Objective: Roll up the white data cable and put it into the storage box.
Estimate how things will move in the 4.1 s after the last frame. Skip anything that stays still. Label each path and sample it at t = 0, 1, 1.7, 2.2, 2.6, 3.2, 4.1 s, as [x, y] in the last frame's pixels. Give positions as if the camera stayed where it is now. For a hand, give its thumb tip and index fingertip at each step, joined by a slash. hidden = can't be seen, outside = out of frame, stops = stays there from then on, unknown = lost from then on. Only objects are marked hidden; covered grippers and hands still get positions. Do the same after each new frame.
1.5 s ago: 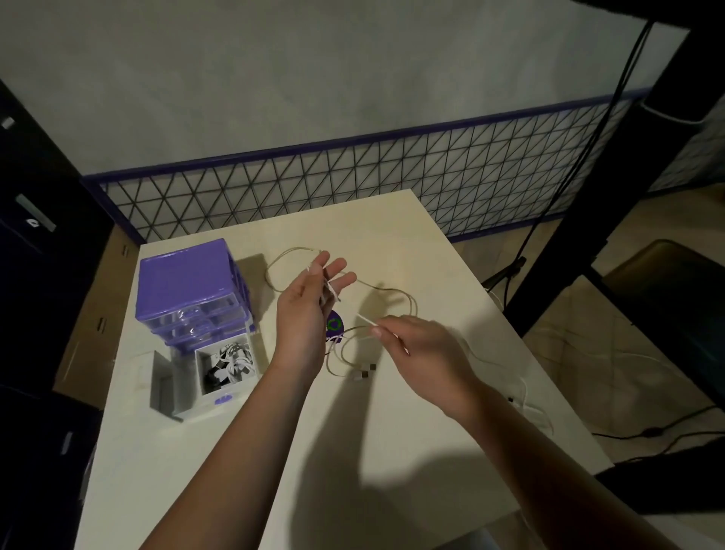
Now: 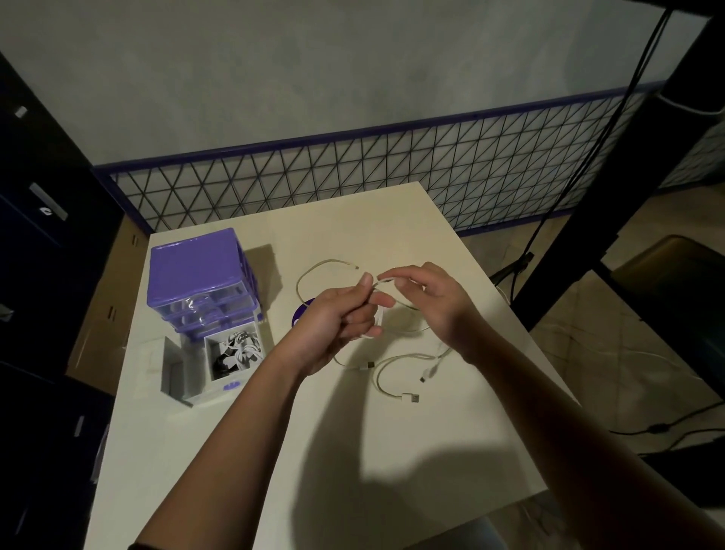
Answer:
white data cable: [381, 285] [368, 312] [367, 315] [372, 318] [379, 314] [382, 310] [381, 302]
left hand: [374, 276]/[395, 305] [359, 281]/[353, 308] [362, 285]/[355, 315] [368, 282]/[368, 313] [360, 282]/[361, 295] [378, 297]/[379, 291] [378, 289]/[383, 273]
right hand: [397, 279]/[381, 278] [374, 295]/[369, 299] [374, 304]/[368, 322] [378, 296]/[381, 321] [388, 296]/[394, 321] [392, 287]/[394, 314] [390, 279]/[392, 306]

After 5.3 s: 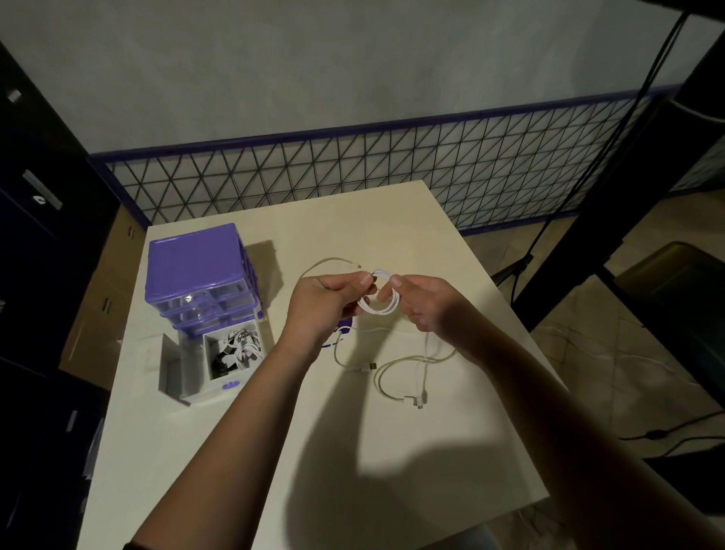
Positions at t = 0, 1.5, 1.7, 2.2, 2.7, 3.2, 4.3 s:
white data cable: [379, 296] [374, 290] [377, 291] [375, 292] [352, 275] [343, 264] [369, 279]
left hand: [368, 279]/[375, 278] [360, 284]/[364, 281] [364, 283]/[370, 280] [364, 280]/[366, 277] [331, 260]/[326, 256] [317, 242]/[314, 238] [366, 288]/[357, 305]
right hand: [394, 276]/[380, 302] [425, 288]/[410, 287] [430, 276]/[412, 278] [389, 282]/[369, 287] [377, 350]/[368, 336] [398, 379]/[391, 368] [393, 268]/[380, 273]

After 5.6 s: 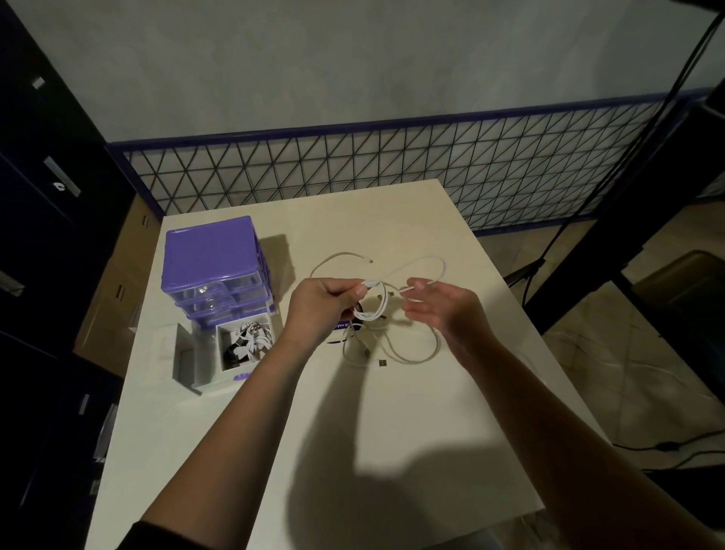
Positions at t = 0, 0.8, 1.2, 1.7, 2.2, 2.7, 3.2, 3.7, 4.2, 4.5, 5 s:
white data cable: [376, 298] [374, 292] [378, 296] [351, 264] [366, 273] [367, 272] [364, 283] [373, 295] [379, 304] [379, 297] [375, 288]
left hand: [362, 290]/[363, 283] [366, 281]/[369, 273] [367, 284]/[372, 276] [328, 249]/[326, 242] [351, 257]/[353, 248] [350, 256]/[348, 245] [366, 289]/[374, 271] [374, 273]/[378, 286] [378, 284]/[386, 289] [373, 280]/[384, 281] [366, 271]/[372, 275]
right hand: [416, 286]/[408, 287] [381, 289]/[371, 291] [380, 320]/[378, 302] [394, 368]/[391, 355] [362, 305]/[362, 311] [367, 301]/[370, 303] [390, 290]/[374, 278] [394, 288]/[387, 277] [423, 287]/[415, 281] [418, 269]/[406, 266] [387, 281]/[372, 281]

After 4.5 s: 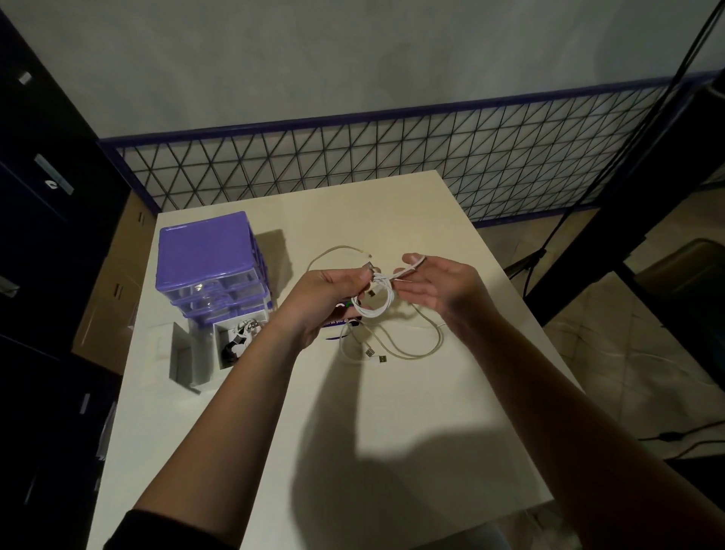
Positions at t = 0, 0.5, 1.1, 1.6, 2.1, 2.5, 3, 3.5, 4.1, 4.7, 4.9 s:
white data cable: [376, 294] [372, 284] [361, 273] [371, 279] [376, 278] [380, 283] [357, 275] [377, 280] [376, 273] [373, 276] [370, 266]
left hand: [370, 275]/[382, 277] [362, 266]/[369, 270] [346, 252]/[356, 258] [358, 259]/[365, 264] [357, 262]/[356, 258] [372, 267]/[375, 276] [332, 268]/[342, 274] [355, 281]/[365, 283] [353, 268]/[360, 270] stops
right hand: [416, 264]/[404, 261] [385, 277]/[370, 277] [381, 339]/[375, 318] [370, 293]/[378, 313] [388, 289]/[390, 298] [393, 285]/[406, 299] [397, 303]/[397, 298] [409, 281]/[401, 272] [394, 283]/[381, 289] [369, 324]/[360, 315] [390, 297]/[383, 280]

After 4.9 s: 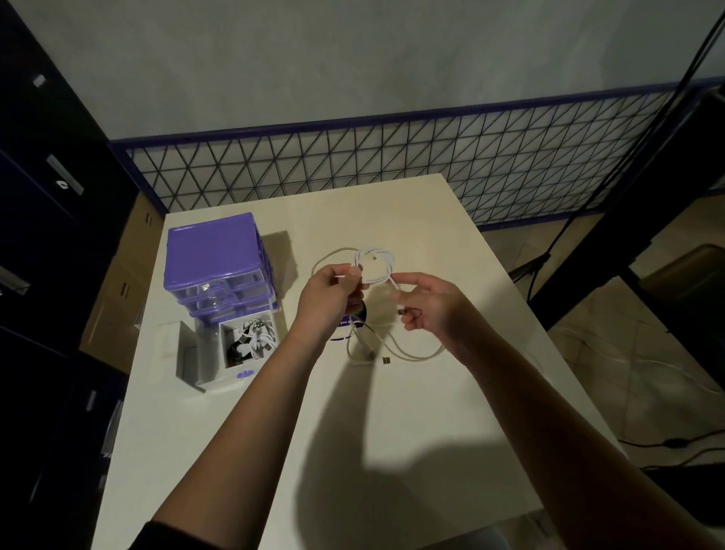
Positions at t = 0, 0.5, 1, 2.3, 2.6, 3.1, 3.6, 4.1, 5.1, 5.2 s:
white data cable: [375, 268] [376, 284] [380, 286] [382, 277] [383, 281] [375, 289] [369, 295] [367, 299] [342, 315] [335, 321]
left hand: [356, 269]/[360, 273] [360, 272]/[371, 256] [362, 273]/[371, 261] [364, 272]/[371, 255] [374, 277]/[382, 266] [365, 274]/[375, 273] [365, 276]/[370, 280] [356, 277]/[364, 276] [332, 300]/[333, 292] [321, 303]/[319, 298]
right hand: [395, 298]/[388, 282] [402, 286]/[390, 276] [402, 288]/[401, 279] [383, 282]/[404, 302] [387, 285]/[402, 303] [382, 292]/[394, 306] [380, 287]/[393, 302] [376, 285]/[382, 298] [346, 299]/[348, 288] [332, 305]/[331, 296]

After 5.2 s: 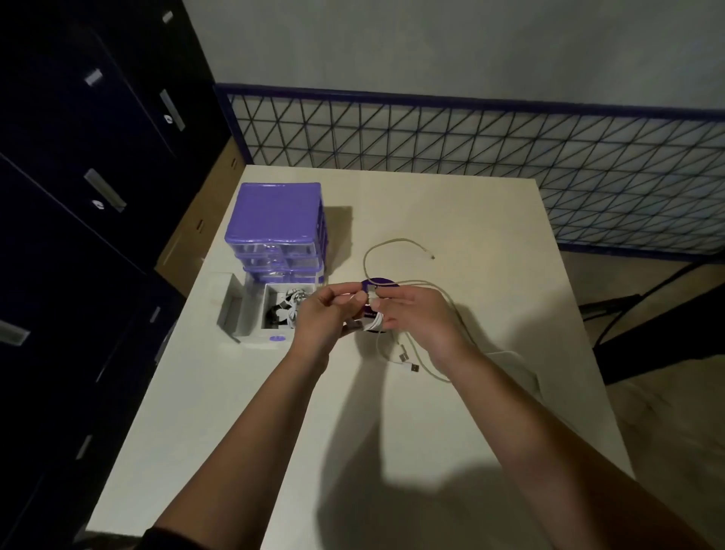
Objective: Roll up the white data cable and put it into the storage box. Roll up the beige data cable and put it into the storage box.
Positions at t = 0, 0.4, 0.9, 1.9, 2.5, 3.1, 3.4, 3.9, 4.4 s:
white data cable: [373, 315] [318, 316] [300, 310] [300, 319] [293, 310] stops
beige data cable: [450, 302] [450, 302] [450, 302] [450, 302] [450, 302] [478, 339] [474, 331] [493, 291] [486, 351]
left hand: [362, 297]/[361, 290] [285, 300]/[291, 305] [273, 325]/[257, 307] [269, 325]/[258, 312] [326, 313]/[322, 319] [392, 348]/[381, 326] [403, 335]/[402, 308] [403, 286]/[410, 304] [463, 252]/[470, 285]
right hand: [372, 302]/[375, 292] [320, 313]/[326, 300] [301, 311]/[308, 300] [306, 311]/[305, 317] [374, 309]/[374, 312] [415, 361]/[419, 352] [435, 355]/[427, 355] [495, 310]/[486, 303] [505, 255]/[498, 263]

